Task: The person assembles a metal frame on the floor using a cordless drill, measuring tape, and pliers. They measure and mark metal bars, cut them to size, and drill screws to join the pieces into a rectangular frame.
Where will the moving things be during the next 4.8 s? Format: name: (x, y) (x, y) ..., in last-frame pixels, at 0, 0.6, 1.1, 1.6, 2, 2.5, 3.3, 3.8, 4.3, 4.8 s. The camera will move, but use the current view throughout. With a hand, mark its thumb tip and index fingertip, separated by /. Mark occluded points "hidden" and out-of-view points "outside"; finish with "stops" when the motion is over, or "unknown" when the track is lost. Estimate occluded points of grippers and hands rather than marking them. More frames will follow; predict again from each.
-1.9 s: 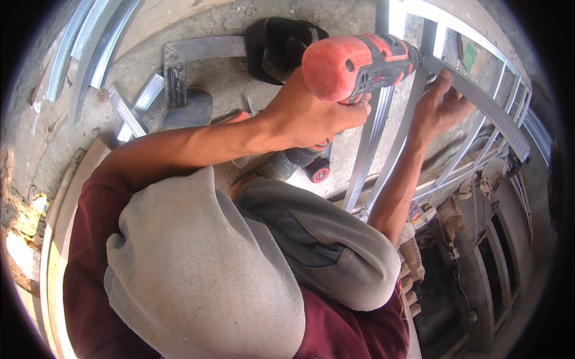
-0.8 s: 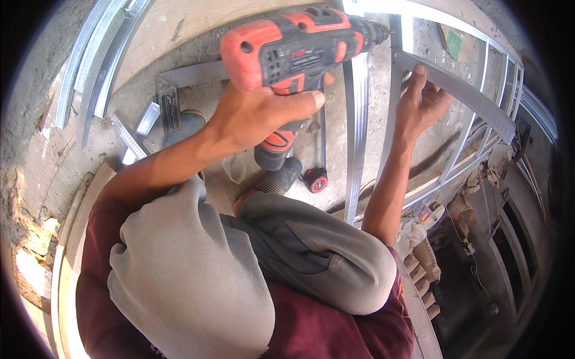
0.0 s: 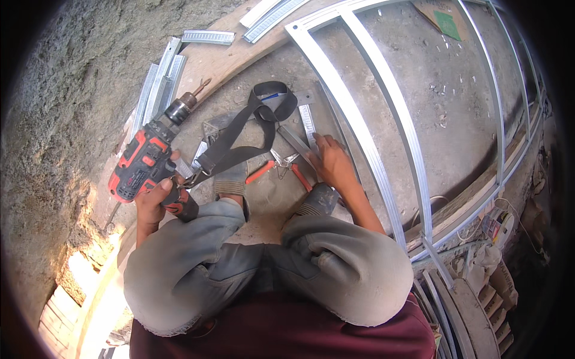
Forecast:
red and black cordless drill: (148, 163) (134, 174) (206, 141) (116, 188) (146, 168) (209, 141) (208, 145) (203, 137) (213, 124) (246, 111)
short metal channel piece: (301, 148) (309, 151) (309, 151) (309, 151) (309, 151) (309, 151) (309, 151) (307, 150) (420, 98) (407, 44)
small dark screw: hidden hidden hidden hidden hidden (304, 105) (301, 109) (291, 80) (290, 66) (311, 68)
left hand: (166, 181)/(158, 149) (147, 203)/(145, 169) (211, 168)/(219, 140) (137, 209)/(133, 173) (162, 190)/(164, 160) (217, 173)/(225, 142) (218, 174)/(227, 143) (213, 160)/(224, 138) (227, 142)/(239, 126) (257, 128)/(266, 109)
right hand: (311, 153)/(318, 136) (320, 62)/(326, 61) (300, 118)/(298, 116) (233, 149)/(229, 148) (248, 145)/(249, 143) (312, 108)/(313, 99) (310, 111)/(309, 99) (304, 156)/(314, 139) (405, 95)/(408, 92) (416, 48)/(408, 53)

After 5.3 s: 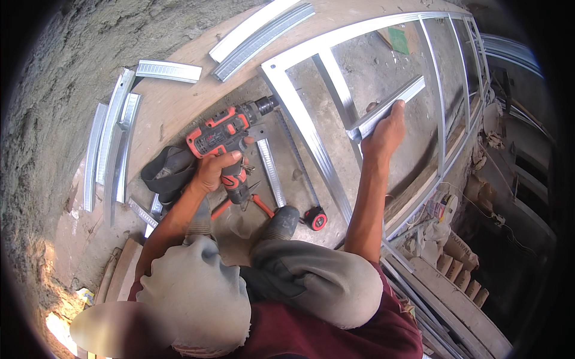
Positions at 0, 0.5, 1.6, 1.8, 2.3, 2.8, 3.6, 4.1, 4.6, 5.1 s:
red and black cordless drill: (222, 135) (232, 133) (244, 126) (243, 126) (246, 126) (246, 127) (248, 127) stops
short metal channel piece: (387, 108) (394, 108) (385, 88) (386, 87) (385, 86) (381, 89) (389, 85) stops
small dark screw: (293, 97) (312, 90) (312, 90) (309, 91) (312, 90) stops
left hand: (236, 154)/(242, 133) (248, 152)/(256, 137) (256, 146)/(268, 120) (258, 146)/(267, 116) (260, 145)/(272, 120) (261, 145)/(271, 120) (261, 145)/(270, 122) (262, 145)/(268, 119) (261, 146)/(267, 111) (266, 147)/(273, 127)
right hand: (397, 99)/(383, 100) (360, 101)/(374, 94) (353, 88)/(379, 84) (353, 88)/(380, 81) (353, 88)/(376, 81) (349, 88)/(375, 81) (343, 89)/(355, 86) stops

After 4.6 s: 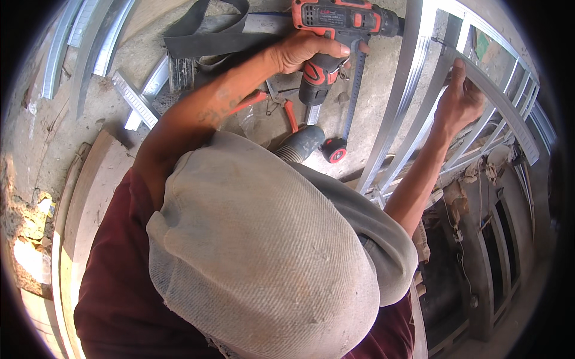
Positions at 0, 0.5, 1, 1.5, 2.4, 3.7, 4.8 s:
red and black cordless drill: (334, 24) (336, 27) (335, 27) (335, 27) (335, 27) (263, 35) (242, 69)
short metal channel piece: (499, 98) (499, 100) (498, 98) (499, 98) (499, 98) (442, 82) (442, 82)
left hand: (349, 55)/(365, 20) (350, 58)/(363, 41) (349, 60)/(361, 40) (349, 60)/(362, 43) (351, 59)/(363, 41) (271, 63)/(281, 46) (251, 103)/(264, 77)
right hand: (457, 61)/(462, 62) (457, 61)/(461, 64) (455, 59)/(459, 62) (456, 60)/(459, 64) (457, 60)/(459, 63) (415, 76)/(414, 79) (358, 56)/(353, 58)

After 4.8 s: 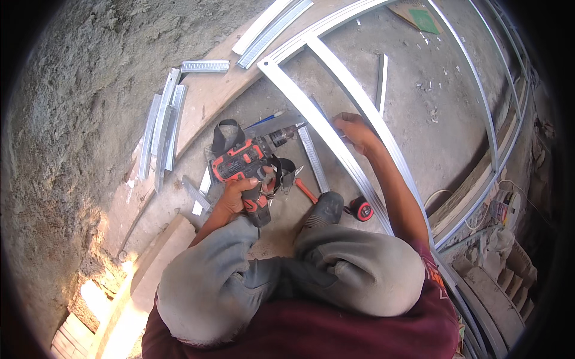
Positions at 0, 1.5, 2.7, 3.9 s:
red and black cordless drill: (244, 162) (257, 146) (258, 131) (267, 125)
short metal channel piece: (382, 84) (382, 84) (437, 81) (393, 55)
small dark screw: hidden hidden (323, 90) (314, 77)
left hand: (255, 180)/(264, 163) (267, 165)/(277, 155) (267, 146)/(279, 137) (280, 141)/(291, 123)
right hand: (330, 119)/(332, 123) (324, 115)/(325, 109) (394, 88)/(402, 79) (341, 74)/(350, 68)

